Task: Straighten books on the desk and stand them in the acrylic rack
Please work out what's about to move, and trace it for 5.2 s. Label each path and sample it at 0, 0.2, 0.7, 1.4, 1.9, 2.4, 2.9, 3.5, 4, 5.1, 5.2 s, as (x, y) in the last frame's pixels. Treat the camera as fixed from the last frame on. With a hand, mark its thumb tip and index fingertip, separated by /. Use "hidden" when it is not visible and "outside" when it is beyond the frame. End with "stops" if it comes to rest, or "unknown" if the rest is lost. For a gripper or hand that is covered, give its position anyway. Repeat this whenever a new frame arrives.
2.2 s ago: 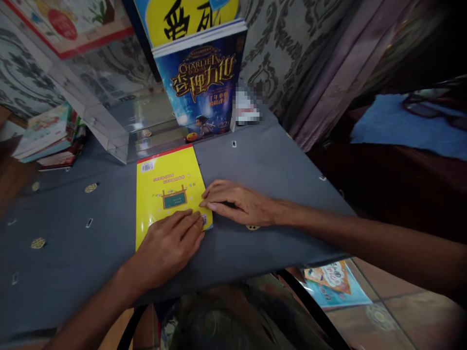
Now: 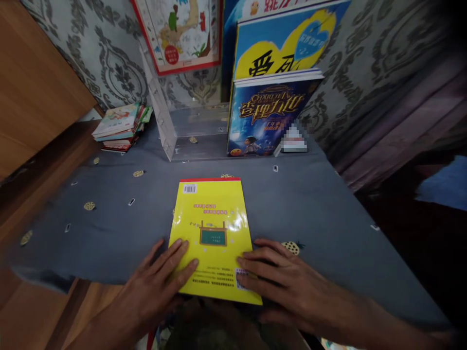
yellow math workbook: (212, 235) (213, 246) (204, 218) (210, 159) (191, 193) (193, 216) (192, 217) (194, 211) (193, 211) (192, 216) (194, 216)
left hand: (180, 289)/(197, 262) (166, 288)/(195, 277) (145, 227)/(164, 208) (162, 130)/(176, 134) (182, 131)/(178, 144) (205, 175)/(208, 170) (214, 181)/(222, 173) (236, 237)/(239, 219) (235, 224)/(233, 227) (197, 192)/(197, 181) (196, 191)/(195, 181)
right hand: (255, 308)/(234, 279) (261, 303)/(235, 296) (274, 235)/(244, 224) (244, 161)/(232, 156) (226, 192)/(213, 198) (231, 203)/(232, 200) (236, 202)/(230, 195) (242, 191)/(234, 193) (244, 187)/(233, 186) (223, 198)/(217, 186) (220, 193)/(213, 182)

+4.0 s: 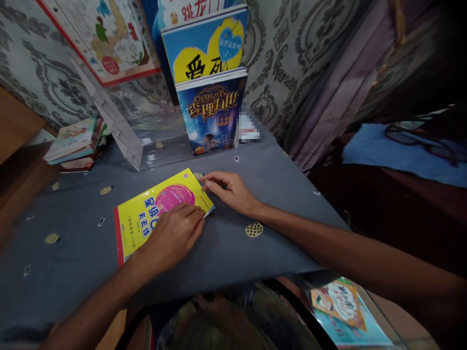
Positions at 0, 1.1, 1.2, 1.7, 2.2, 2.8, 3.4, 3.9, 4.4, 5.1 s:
yellow math workbook: (162, 216) (166, 222) (168, 220) (176, 221) (184, 204) stops
left hand: (203, 219)/(204, 222) (167, 197)/(167, 185) (166, 196)/(165, 186) (163, 190)/(163, 180) (156, 186)/(159, 181) (153, 185)/(157, 179) (157, 180)/(159, 179) (156, 179)/(161, 172) (157, 179)/(162, 172) (188, 174)/(192, 166)
right hand: (205, 182)/(197, 184) (193, 196)/(186, 187) (189, 193)/(183, 184) (175, 181)/(169, 179) (164, 179)/(156, 180) (191, 177)/(185, 172) (193, 173)/(187, 169) (197, 172)/(196, 164) (200, 175)/(196, 166) (206, 171)/(197, 160)

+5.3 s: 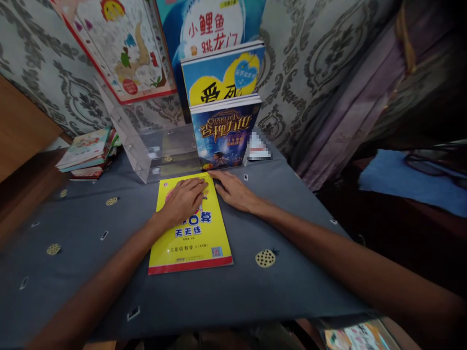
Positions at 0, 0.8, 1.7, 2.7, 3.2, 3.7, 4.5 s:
yellow math workbook: (189, 220) (189, 218) (189, 220) (186, 218) (180, 214) (171, 214) (144, 219)
left hand: (203, 194)/(209, 185) (230, 259)/(229, 229) (174, 205)/(172, 193) (156, 194)/(164, 190) (147, 188)/(157, 182) (142, 186)/(151, 183) (76, 206)/(104, 192)
right hand: (216, 186)/(204, 174) (214, 189)/(204, 177) (210, 240)/(206, 210) (221, 254)/(213, 208) (210, 219)/(203, 201) (191, 209)/(182, 210) (184, 229)/(184, 210)

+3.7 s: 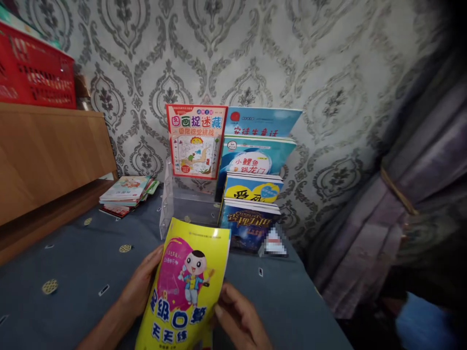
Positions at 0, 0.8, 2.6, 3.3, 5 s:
yellow math workbook: (186, 294) (170, 295) (166, 277) (172, 273) (181, 111)
left hand: (169, 249)/(173, 245) (130, 261)/(145, 249) (152, 294)/(153, 284) (137, 280)/(145, 260) (155, 121)/(158, 119)
right hand: (213, 302)/(198, 293) (206, 327)/(203, 296) (208, 311)/(202, 311) (215, 293)/(205, 289) unknown

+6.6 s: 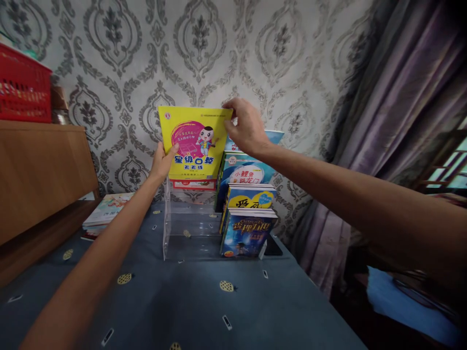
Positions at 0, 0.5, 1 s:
yellow math workbook: (194, 144) (195, 157) (195, 157)
right hand: (226, 118)/(221, 106) (225, 131)/(219, 133) (233, 130)/(224, 118)

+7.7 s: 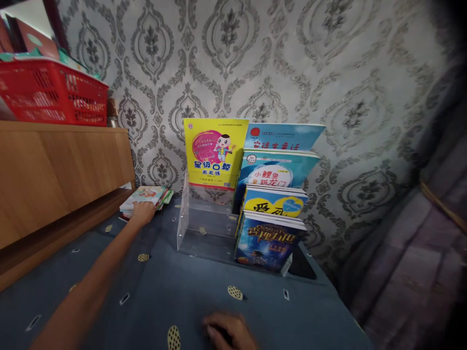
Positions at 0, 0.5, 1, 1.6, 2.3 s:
small pale green illustrated book: (144, 197) (142, 198) (142, 199) (140, 204) (134, 223)
left hand: (154, 207)/(151, 209) (149, 214)/(147, 208) (141, 213)/(147, 208) (136, 221)/(144, 208) (131, 239)/(140, 226)

